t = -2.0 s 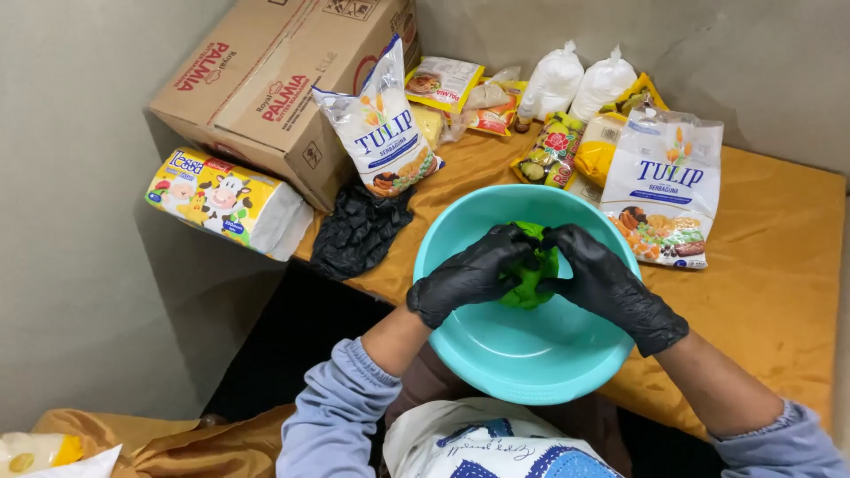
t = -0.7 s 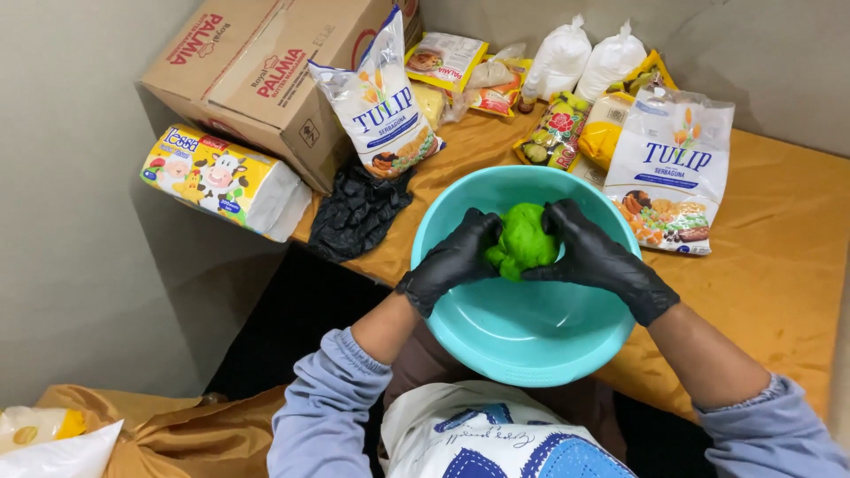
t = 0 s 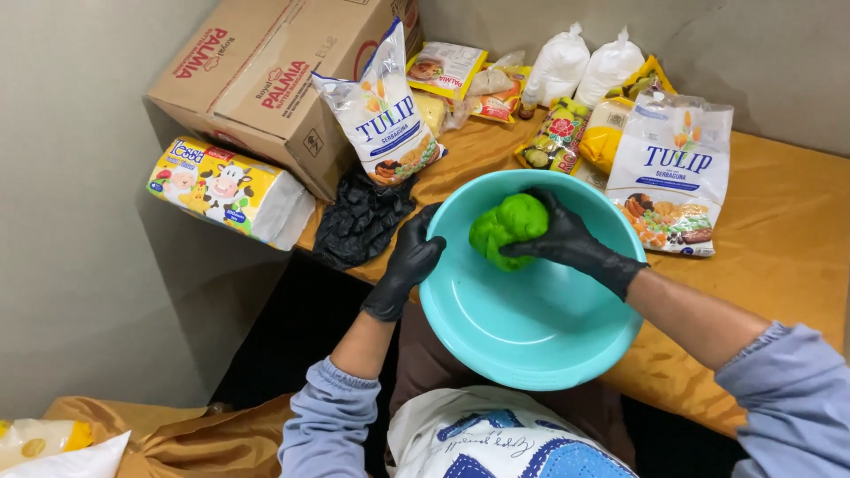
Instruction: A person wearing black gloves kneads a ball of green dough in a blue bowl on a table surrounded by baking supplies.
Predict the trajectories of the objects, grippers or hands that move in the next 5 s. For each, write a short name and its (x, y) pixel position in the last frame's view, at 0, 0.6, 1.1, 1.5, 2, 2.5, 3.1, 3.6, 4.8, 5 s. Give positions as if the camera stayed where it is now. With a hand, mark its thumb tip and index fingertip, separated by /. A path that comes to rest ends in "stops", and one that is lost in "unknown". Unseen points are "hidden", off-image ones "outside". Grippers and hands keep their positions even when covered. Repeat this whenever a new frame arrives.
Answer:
ball of green dough: (509, 231) (498, 306) (517, 225) (567, 282) (498, 291) (529, 240) (524, 256) (525, 249) (534, 251) (535, 254)
left hand: (436, 242)/(450, 205) (437, 245)/(447, 201) (448, 237)/(464, 195) (445, 235)/(450, 195) (447, 240)/(453, 197) (466, 234)/(471, 195) (529, 264)/(516, 250) (527, 216)/(504, 205) (542, 243)/(504, 212) (533, 256)/(516, 214)
right hand: (503, 253)/(523, 193) (530, 333)/(481, 279) (533, 251)/(505, 208) (588, 306)/(567, 252) (499, 288)/(494, 263) (547, 286)/(532, 232) (523, 286)/(525, 260) (550, 224)/(546, 204) (571, 250)/(561, 217) (558, 256)/(545, 211)

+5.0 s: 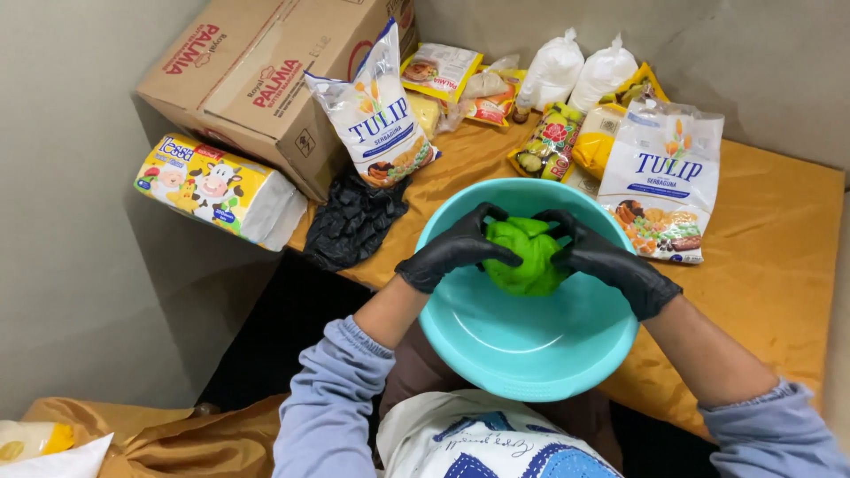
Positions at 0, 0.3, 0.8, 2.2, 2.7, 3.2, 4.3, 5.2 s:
left hand: (523, 259)/(507, 217) (506, 277)/(514, 239) (503, 236)/(489, 223) (519, 265)/(516, 232) (515, 251)/(483, 211) (516, 280)/(497, 221) (529, 282)/(514, 244) (510, 270)/(494, 251)
right hand: (548, 259)/(536, 214) (541, 274)/(538, 224) (540, 250)/(544, 232) (533, 275)/(544, 241) (539, 259)/(552, 215) (532, 273)/(537, 220) (537, 276)/(542, 245) (531, 275)/(541, 234)

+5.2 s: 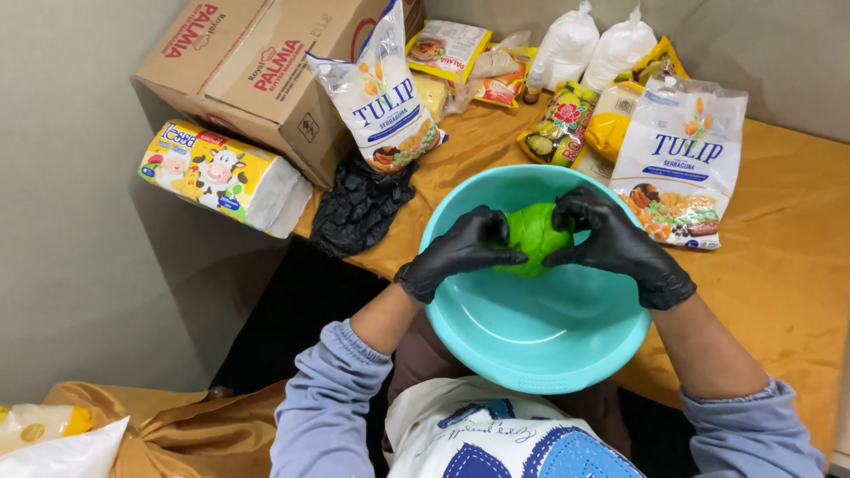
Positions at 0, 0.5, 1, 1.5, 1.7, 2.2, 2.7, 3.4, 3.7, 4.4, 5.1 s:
ball of green dough: (533, 239) (526, 244) (531, 241) (529, 247) (526, 251) (531, 246) (526, 244) (526, 242) (533, 259) (527, 246) (539, 264)
left hand: (522, 259)/(506, 241) (516, 259)/(497, 241) (534, 249)/(521, 201) (522, 262)/(531, 223) (519, 252)/(535, 221) (560, 242)/(518, 211) (557, 222)/(520, 210) (518, 274)/(515, 220) (516, 234)/(515, 224) (526, 233)/(519, 201) (532, 274)/(538, 233)
right hand: (544, 265)/(555, 222) (551, 259)/(547, 224) (549, 260)/(547, 202) (547, 267)/(541, 233) (529, 212)/(540, 228) (547, 242)/(540, 204) (531, 224)/(534, 202) (541, 279)/(554, 251) (529, 276)/(536, 241) (537, 226)/(522, 207) (532, 277)/(530, 214)

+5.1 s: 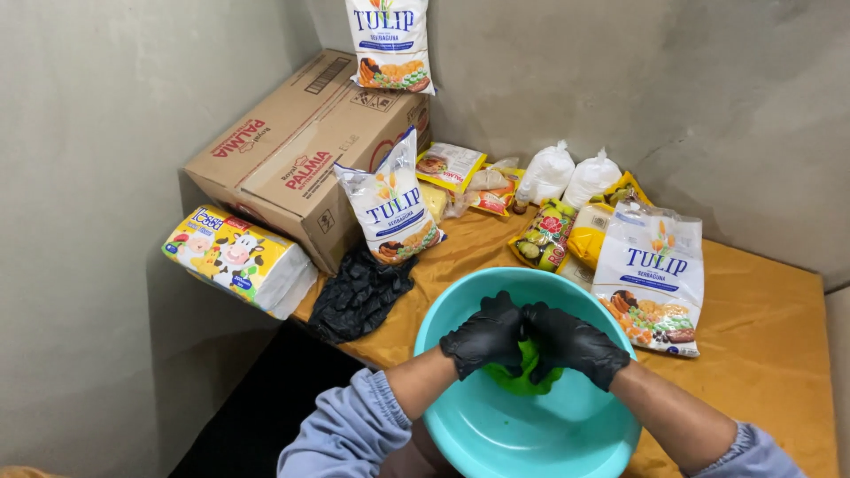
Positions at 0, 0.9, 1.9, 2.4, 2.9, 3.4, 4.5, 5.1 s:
ball of green dough: (525, 361) (519, 348) (518, 363) (517, 355) (515, 331) (519, 360) (514, 349) (514, 353)
left hand: (518, 371)/(523, 331) (514, 371)/(513, 323) (514, 367)/(504, 342) (500, 336)/(490, 315) (504, 339)/(498, 306) (513, 360)/(513, 349) (511, 322)/(488, 315) (505, 360)/(481, 338)
right hand: (518, 374)/(516, 312) (532, 371)/(544, 332) (517, 364)/(515, 337) (538, 326)/(536, 316) (531, 341)/(540, 304) (544, 375)/(539, 331) (514, 330)/(531, 313) (528, 378)/(514, 321)

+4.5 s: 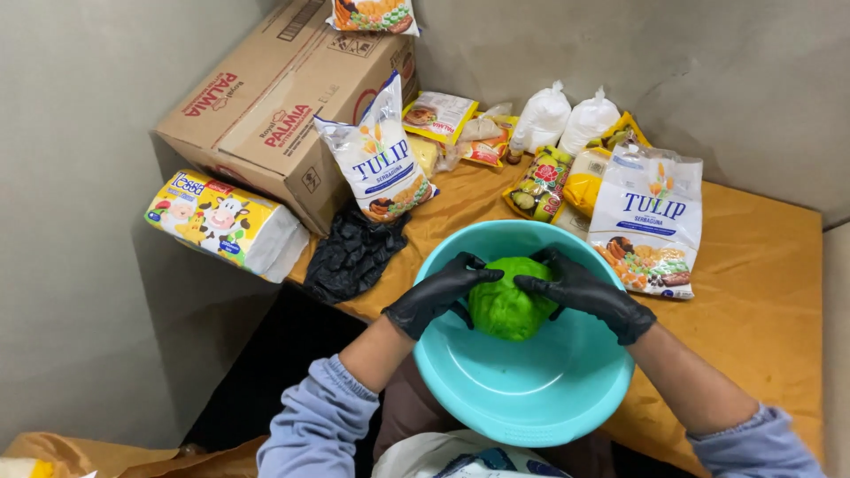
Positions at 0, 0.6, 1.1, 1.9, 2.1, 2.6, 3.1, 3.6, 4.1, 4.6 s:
ball of green dough: (511, 297) (512, 301) (514, 292) (512, 293) (512, 296) (513, 289) (516, 285) (515, 285) (519, 293) (532, 299)
left hand: (508, 270)/(486, 265) (503, 308)/(478, 289) (506, 303)/(479, 277) (511, 264)/(476, 268) (510, 280)/(479, 265) (523, 312)/(528, 280) (530, 309)/(526, 280) (525, 269)/(489, 264) (501, 330)/(516, 278) (537, 302)/(518, 280)
right hand: (511, 278)/(529, 261) (526, 324)/(511, 270) (535, 297)/(536, 267) (533, 263)/(526, 256) (517, 270)/(519, 259) (526, 321)/(534, 297) (539, 298)/(534, 282) (523, 255)/(518, 254) (532, 312)/(545, 274) (549, 340)/(553, 275)

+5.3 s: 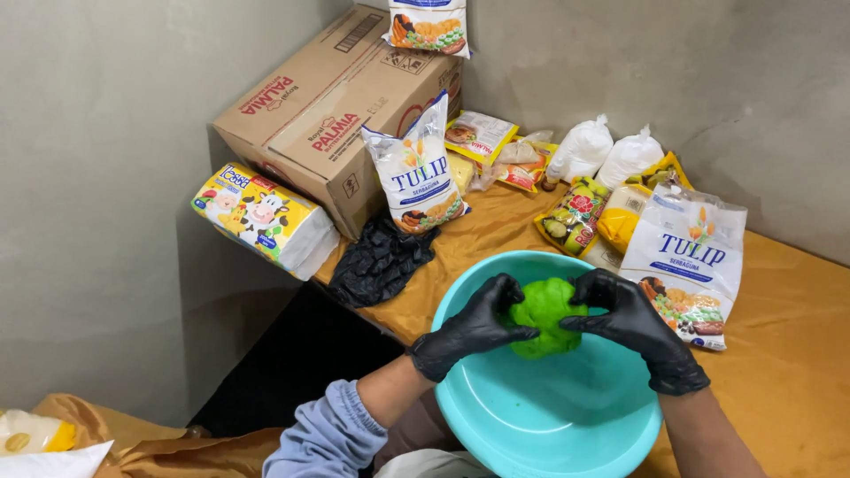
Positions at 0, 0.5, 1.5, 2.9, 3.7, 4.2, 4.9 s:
ball of green dough: (546, 317) (541, 335) (537, 331) (541, 342) (531, 339) (544, 344) (534, 341)
left hand: (538, 331)/(520, 296) (520, 353)/(520, 320) (526, 346)/(511, 324) (527, 378)/(526, 335) (533, 313)/(513, 296) (534, 375)/(532, 312) (542, 311)/(507, 305)
right hand: (560, 328)/(572, 298) (539, 375)/(546, 332) (547, 366)/(571, 329) (546, 376)/(543, 324) (533, 314)/(536, 297) (549, 371)/(552, 321) (540, 312)/(545, 313)

